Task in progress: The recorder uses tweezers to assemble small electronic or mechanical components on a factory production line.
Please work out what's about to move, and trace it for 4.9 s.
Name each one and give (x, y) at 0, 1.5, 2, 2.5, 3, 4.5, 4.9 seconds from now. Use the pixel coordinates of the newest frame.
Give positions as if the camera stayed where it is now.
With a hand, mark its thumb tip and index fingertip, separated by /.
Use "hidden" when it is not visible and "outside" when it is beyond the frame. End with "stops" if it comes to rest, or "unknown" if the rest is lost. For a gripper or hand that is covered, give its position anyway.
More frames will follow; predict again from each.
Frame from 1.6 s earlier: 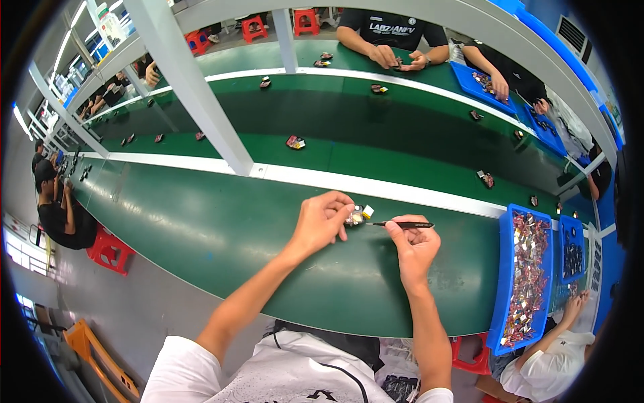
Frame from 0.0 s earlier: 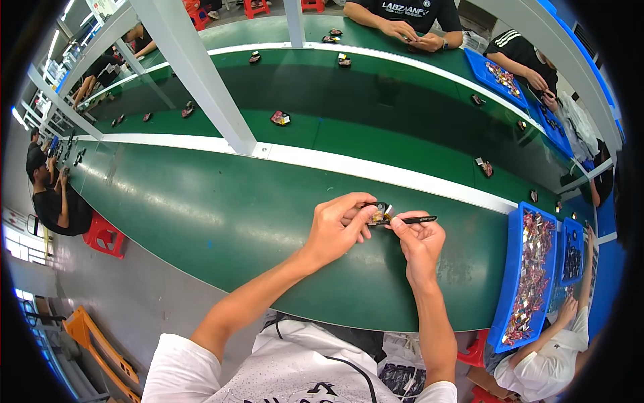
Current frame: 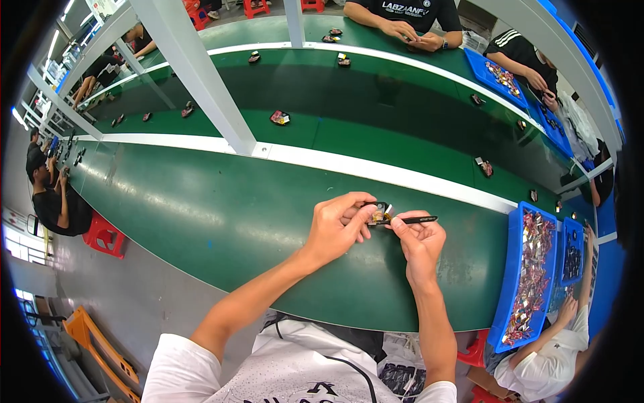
black tweezers: (414, 220) (408, 230) (406, 234) (398, 241) (397, 227) (396, 229) (408, 223)
small black electronic module with battery: (379, 214) (379, 216) (376, 217) (373, 219) (372, 196) (302, 119) (302, 119)
small black electronic module with battery: (485, 167) (485, 167) (485, 167) (485, 167) (485, 167) (433, 161) (367, 218)
right hand: (396, 220)/(398, 217) (389, 227)/(395, 224) (386, 228)/(393, 227) (378, 235)/(383, 234) (381, 225)/(388, 221) (382, 227)/(391, 223) (393, 222)/(398, 218)

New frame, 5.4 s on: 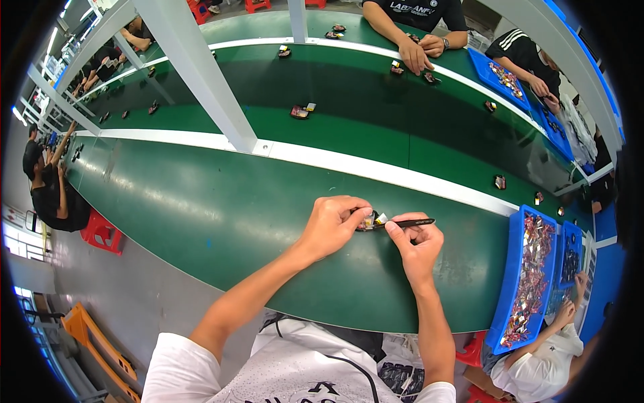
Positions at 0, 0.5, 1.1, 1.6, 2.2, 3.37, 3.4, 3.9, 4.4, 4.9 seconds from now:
black tweezers: (408, 223) (408, 221) (410, 222) (410, 229) (406, 232) (397, 240) (395, 239) (387, 232) (394, 227) (397, 224)
small black electronic module with battery: (369, 220) (373, 219) (373, 220) (376, 219) (376, 217) (372, 221) (371, 220) (357, 206) (278, 118) (278, 118)
left hand: (367, 210)/(368, 207) (369, 211)/(371, 207) (369, 210)/(372, 210) (368, 207)/(377, 208) (367, 206)/(377, 205) (366, 217)/(371, 209) (366, 217)/(370, 209) (352, 201)/(355, 196) (346, 108)/(341, 102) (451, 172)/(429, 149)
right hand: (389, 224)/(394, 220) (391, 223)/(394, 220) (392, 225)/(395, 219) (391, 226)/(397, 224) (388, 228)/(393, 225) (378, 233)/(382, 231) (376, 234)/(380, 232) (373, 228)/(380, 224) (380, 224)/(389, 222) (385, 221)/(394, 218)

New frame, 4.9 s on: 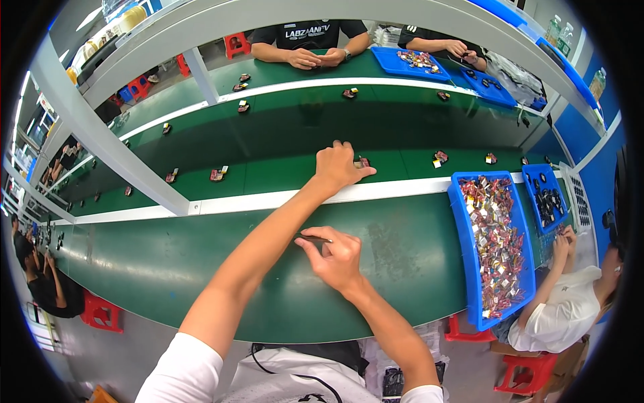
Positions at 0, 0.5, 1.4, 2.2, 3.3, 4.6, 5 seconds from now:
black tweezers: (315, 239) (306, 244) (315, 241) (323, 240) (328, 237) (322, 244) (322, 249)
small black electronic module with battery: (362, 162) (349, 167) (284, 222) (282, 239) (294, 240) (298, 242) (302, 243)
left hand: (373, 171)/(345, 157) (341, 169)/(332, 170) (281, 216)/(282, 216) (288, 233)/(287, 232) (289, 233)/(299, 231) stops

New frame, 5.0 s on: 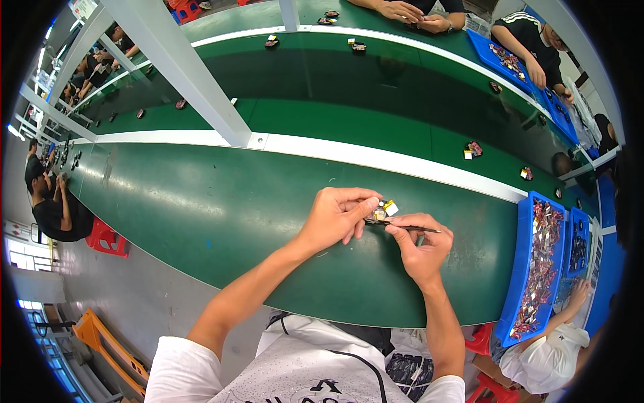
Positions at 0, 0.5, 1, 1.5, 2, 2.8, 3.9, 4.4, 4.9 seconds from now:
black tweezers: (411, 228) (402, 231) (403, 215) (392, 223) (393, 225) (414, 214) (417, 212) (418, 220) (414, 226)
small black electronic module with battery: (379, 212) (373, 213) (311, 104) (286, 107) stops
small black electronic module with battery: (473, 150) (473, 150) (473, 150) (477, 148) (455, 154) (370, 207) (378, 211) stops
left hand: (374, 202)/(380, 198) (370, 209)/(375, 202) (312, 102)/(301, 99) (456, 141)/(461, 137) (436, 138)/(432, 137) (362, 199)/(365, 193) (373, 209)/(376, 199) stops
right hand: (390, 224)/(395, 221) (383, 227)/(387, 223) (388, 213)/(397, 208) (380, 220)/(389, 218) (379, 223)/(389, 221) (399, 215)/(405, 209) (399, 214)/(400, 211) (398, 219)/(404, 215) (393, 221)/(399, 219)

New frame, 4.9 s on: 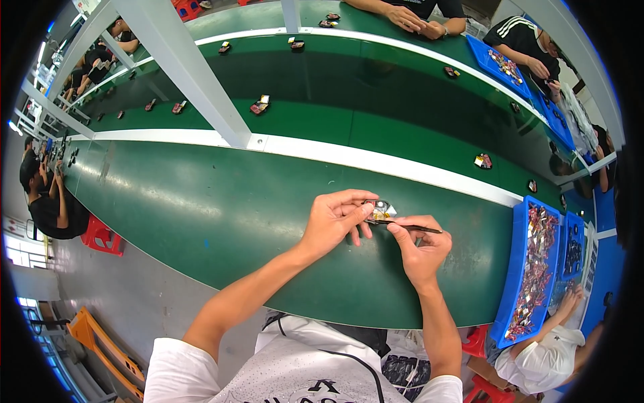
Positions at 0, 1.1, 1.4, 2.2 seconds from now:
right hand: (392, 223)/(398, 220) (390, 225)/(397, 220) (387, 227)/(394, 223) (383, 230)/(387, 230)

